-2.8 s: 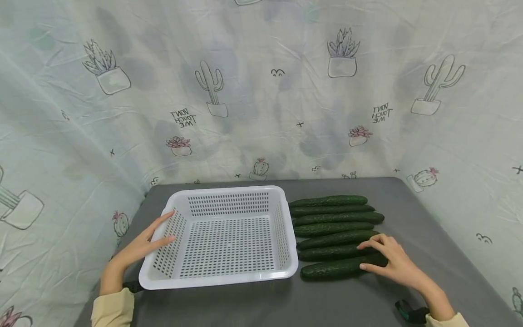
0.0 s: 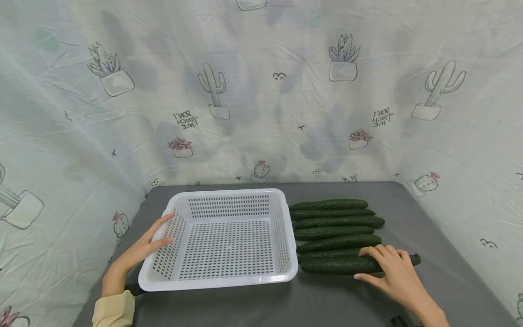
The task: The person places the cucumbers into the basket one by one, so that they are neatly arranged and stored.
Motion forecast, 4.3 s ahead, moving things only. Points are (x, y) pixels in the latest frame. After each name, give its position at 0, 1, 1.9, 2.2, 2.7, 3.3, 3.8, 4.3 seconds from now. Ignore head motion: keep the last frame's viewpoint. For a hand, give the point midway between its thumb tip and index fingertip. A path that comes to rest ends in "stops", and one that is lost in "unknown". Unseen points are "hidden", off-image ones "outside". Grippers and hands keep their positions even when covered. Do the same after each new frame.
long green cucumber: (360, 264) (369, 237) (333, 227) (320, 224) (298, 220) (277, 216) (255, 211) (237, 207)
right hand: (357, 270) (364, 242) (329, 231) (314, 227) (292, 224) (270, 220) (249, 213) (232, 208)

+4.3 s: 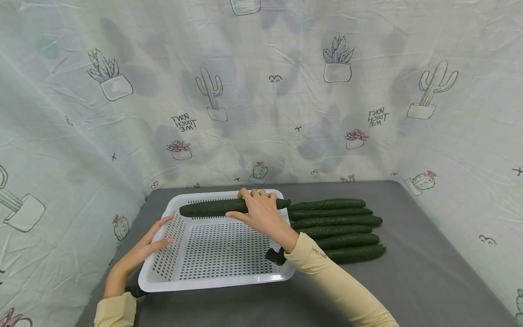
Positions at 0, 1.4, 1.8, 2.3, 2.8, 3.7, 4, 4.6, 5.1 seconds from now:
long green cucumber: (235, 207) (232, 210) (231, 217) (232, 219) (230, 222) (229, 227) stops
right hand: (229, 208) (224, 211) (224, 216) (225, 217) (226, 224) (226, 212) (229, 210) (253, 205) (280, 213)

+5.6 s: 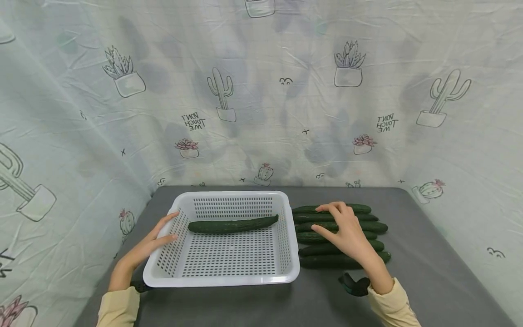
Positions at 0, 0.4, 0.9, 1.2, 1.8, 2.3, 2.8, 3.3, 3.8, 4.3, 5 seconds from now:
long green cucumber: (346, 262) (346, 262) (346, 262) (346, 262) (346, 262) (346, 261) (346, 261) (346, 257) (351, 243) (351, 225) (326, 212)
right hand: (313, 222) (329, 236) (338, 248) (339, 255) (334, 265) (335, 266) (337, 265) (337, 259) (339, 244) (337, 227) (309, 214)

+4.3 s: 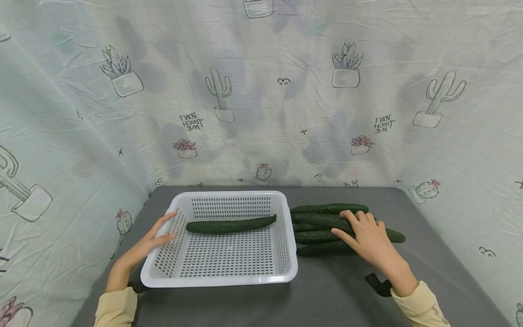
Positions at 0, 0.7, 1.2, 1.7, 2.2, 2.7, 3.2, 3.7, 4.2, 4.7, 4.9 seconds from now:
long green cucumber: (349, 224) (324, 212) (299, 214) (279, 214) (258, 214) (238, 218) (234, 219) (232, 224) (231, 230) stops
right hand: (335, 227) (307, 214) (283, 217) (262, 216) (239, 215) (220, 218) (217, 219) (215, 223) (214, 227) (215, 231) (218, 232)

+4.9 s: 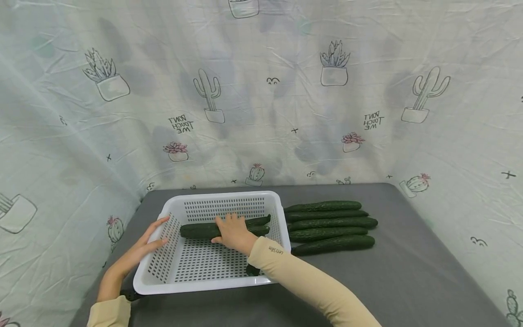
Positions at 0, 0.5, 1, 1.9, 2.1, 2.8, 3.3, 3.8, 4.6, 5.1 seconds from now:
right hand: (211, 234) (214, 236) (216, 230) (218, 216) (220, 216) (239, 222) (257, 225) (274, 230) (303, 243) (318, 249)

